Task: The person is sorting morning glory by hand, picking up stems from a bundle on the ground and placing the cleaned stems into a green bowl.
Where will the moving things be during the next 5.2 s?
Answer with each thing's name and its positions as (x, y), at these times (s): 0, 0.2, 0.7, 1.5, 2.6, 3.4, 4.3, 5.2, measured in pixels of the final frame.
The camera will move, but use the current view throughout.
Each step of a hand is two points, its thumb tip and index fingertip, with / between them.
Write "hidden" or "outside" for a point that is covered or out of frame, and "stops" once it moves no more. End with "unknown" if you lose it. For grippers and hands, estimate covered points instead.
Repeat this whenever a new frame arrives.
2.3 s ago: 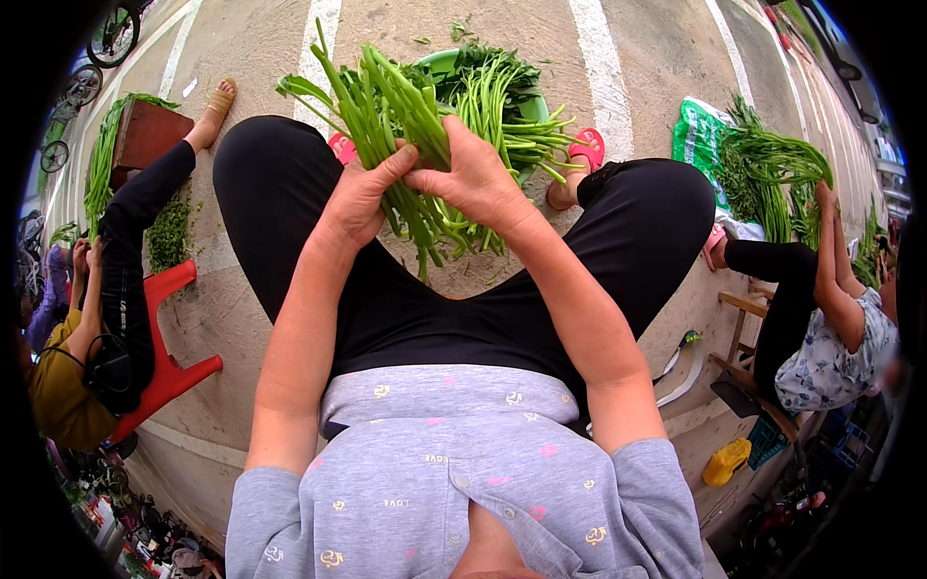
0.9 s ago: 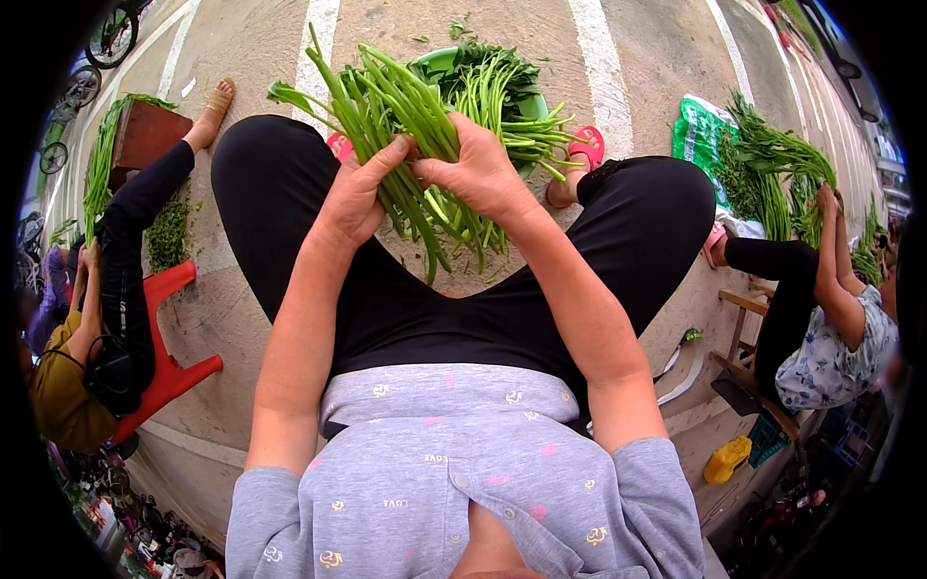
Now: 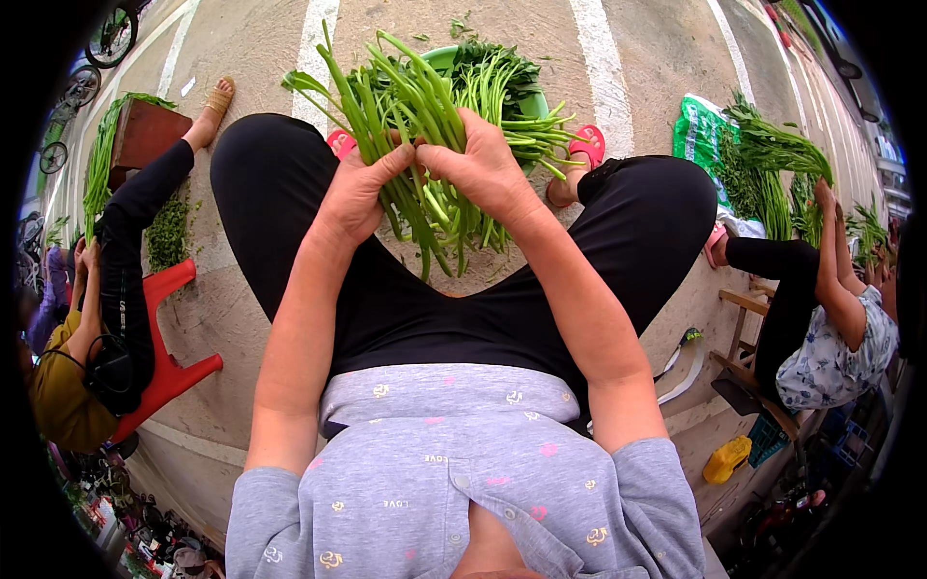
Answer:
bunch of morning glory stems: (411, 140) (415, 138) (416, 134) (399, 141) (404, 141) (390, 144) (428, 132) (820, 221)
left hand: (408, 144)/(415, 136) (410, 149)/(414, 141) (411, 147)/(420, 135) (404, 141)/(410, 126) (395, 138)/(414, 128) (405, 146)/(415, 124) (365, 129)/(401, 113) (370, 145)/(379, 130)
right hand: (422, 148)/(427, 132) (423, 146)/(426, 132) (422, 144)/(428, 119) (415, 170)/(419, 138) (420, 163)/(423, 131) (397, 183)/(408, 141) (410, 157)/(418, 130) (830, 169)/(816, 155)

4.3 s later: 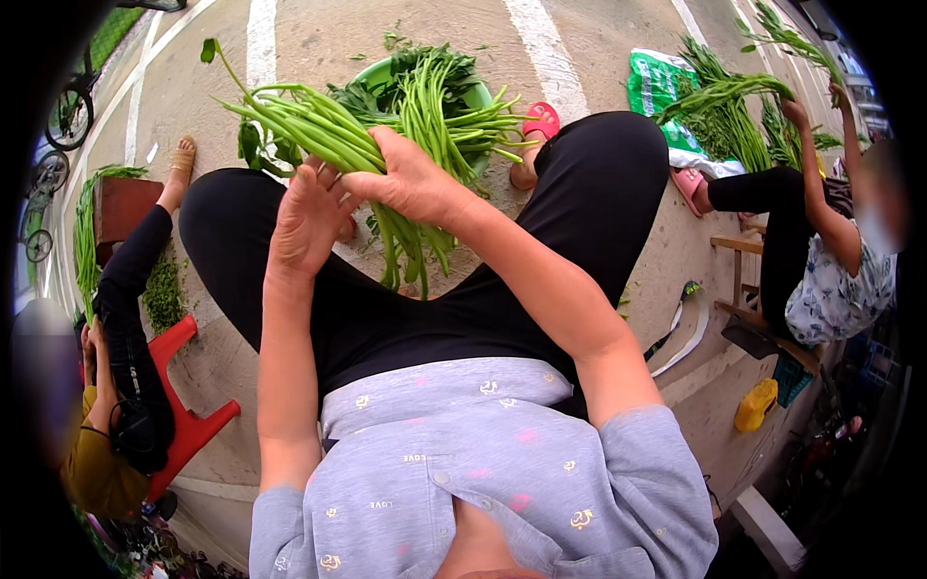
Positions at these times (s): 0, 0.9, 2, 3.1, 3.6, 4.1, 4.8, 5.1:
bunch of morning glory stems: (362, 152) (782, 148) (630, 246) (651, 244) stops
bunch of morning glory stems: (427, 123) (427, 123) (427, 123) (427, 123) (427, 123) (427, 123) (433, 128) (454, 122)
left hand: (301, 164)/(337, 140) (318, 175)/(326, 158) (327, 179)/(336, 167) (345, 177)/(350, 162) (350, 168)/(353, 156) (358, 173)/(360, 160) stops
right hand: (348, 180)/(355, 151) (790, 90)/(772, 79) (610, 243)/(606, 250) (673, 170)/(669, 172) (515, 1)/(521, 7) (414, 154)/(452, 115) (441, 143)/(462, 107) (452, 114)/(467, 90)

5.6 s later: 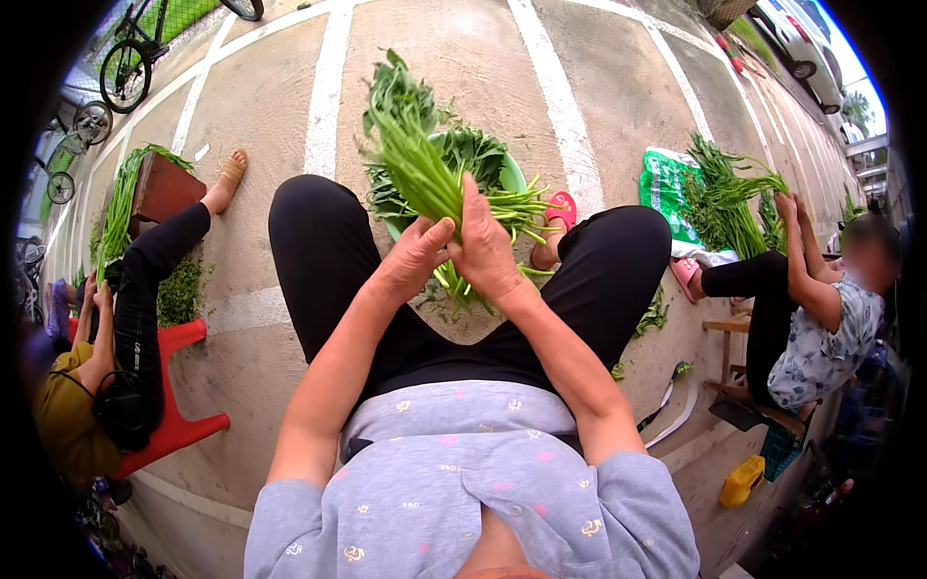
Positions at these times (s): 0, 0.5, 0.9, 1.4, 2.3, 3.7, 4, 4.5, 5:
bunch of morning glory stems: (435, 191) (402, 251) (381, 277) (384, 295) (388, 296) (384, 295) (385, 287) (376, 296) (385, 288)
left hand: (449, 222)/(458, 202) (427, 252)/(442, 229) (411, 280)/(408, 246) (408, 282)/(403, 256) (411, 281)/(403, 262) (407, 277)/(402, 257) stops
right hand: (451, 237)/(472, 177) (443, 271)/(445, 226) (435, 291)/(434, 267) (511, 245)/(510, 225) (566, 216)/(560, 210) (457, 268)/(458, 258) (429, 294)/(440, 275) (614, 198)/(607, 191) (419, 290)/(420, 266)

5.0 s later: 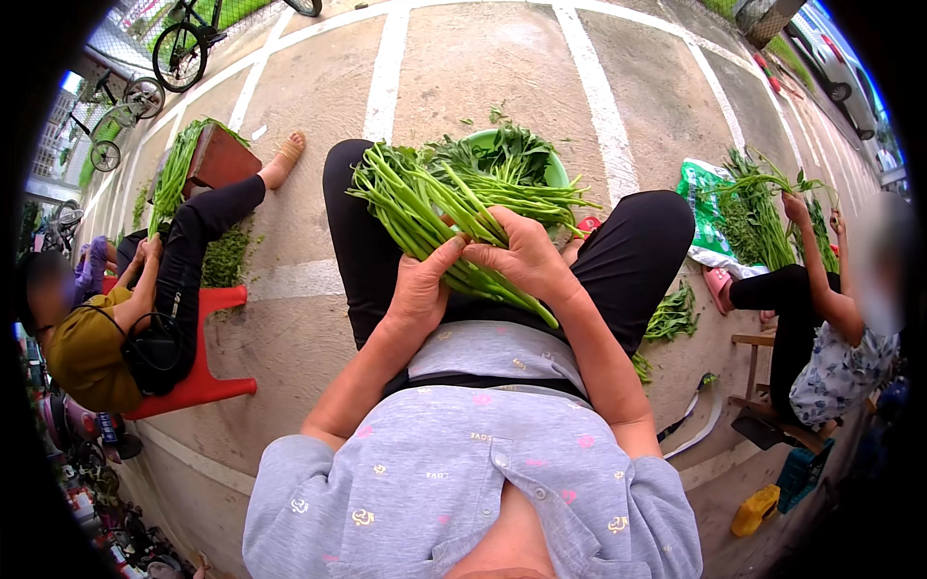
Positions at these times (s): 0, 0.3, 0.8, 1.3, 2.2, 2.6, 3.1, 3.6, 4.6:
bunch of morning glory stems: (439, 234) (439, 240) (446, 234) (438, 240) (432, 242) (440, 228) (455, 216) (429, 243) (446, 226)
left hand: (458, 238)/(455, 214) (457, 240)/(456, 219) (457, 247)/(455, 220) (461, 245)/(456, 223) (454, 239)/(453, 220) (456, 244)/(456, 222) (454, 239)/(454, 227) (436, 235)/(438, 222) (445, 237)/(448, 217)
right hand: (467, 247)/(469, 227) (576, 179)/(574, 176) (468, 239)/(474, 226) (585, 178)/(585, 172) (628, 156)/(635, 153) (465, 244)/(464, 227) (496, 226)/(493, 205) (658, 154)/(664, 144) (470, 240)/(462, 221)

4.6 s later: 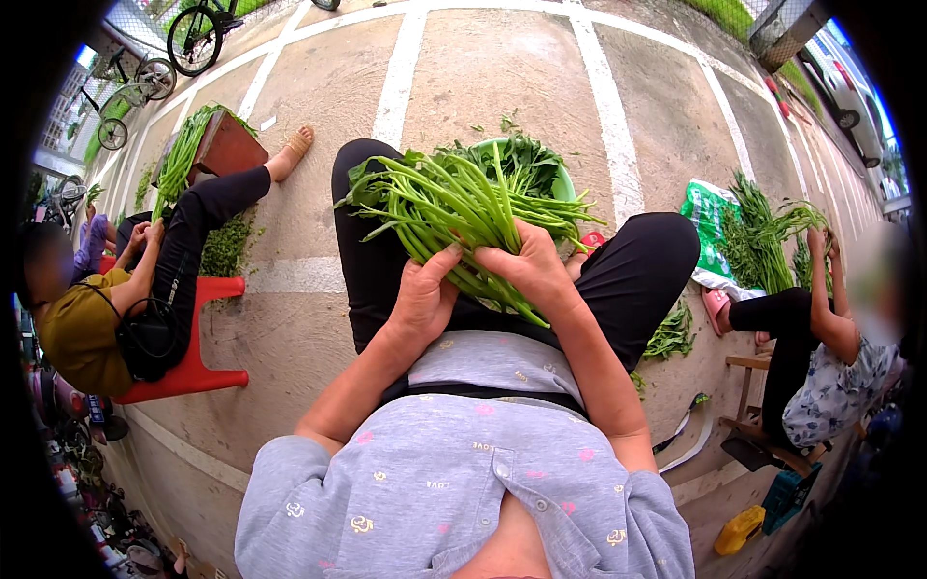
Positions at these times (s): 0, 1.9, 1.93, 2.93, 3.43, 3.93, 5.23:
bunch of morning glory stems: (456, 232) (481, 228) (476, 221) (470, 226) (586, 160) (465, 214) (480, 200)
left hand: (455, 244)/(458, 224) (464, 247)/(467, 231) (465, 246)/(467, 230) (468, 241)/(473, 225) (457, 243)/(461, 223) (467, 239)/(466, 222) (446, 226)/(467, 217)
right hand: (480, 248)/(473, 228) (510, 211)/(512, 194) (497, 221)/(498, 204) (477, 261)/(482, 226) (577, 165)/(579, 148) (475, 261)/(486, 231) (488, 230)/(492, 209)

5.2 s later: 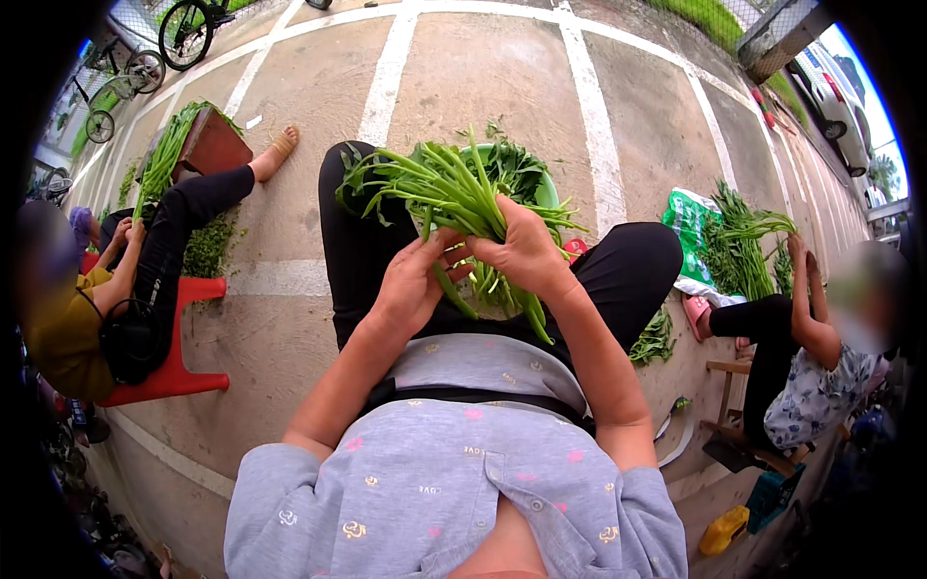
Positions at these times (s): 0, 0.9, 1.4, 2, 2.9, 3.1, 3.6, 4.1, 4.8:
bunch of morning glory stems: (466, 207) (457, 224) (424, 231) (408, 224) (380, 218) (380, 218) (390, 222) (386, 223) (398, 222)
left hand: (432, 232)/(453, 224) (449, 246)/(471, 213) (442, 236)/(453, 212) (441, 242)/(444, 219) (406, 217)/(400, 201) (409, 218)/(402, 202) (422, 224)/(415, 207) (413, 220)/(405, 206) (428, 228)/(423, 207)
right hand: (473, 237)/(478, 216) (460, 261)/(473, 237) (455, 277)/(468, 233) (495, 227)/(493, 213) (529, 206)/(522, 206) (523, 205)/(519, 202) (470, 247)/(468, 237) (522, 208)/(514, 208) (486, 235)/(484, 230)

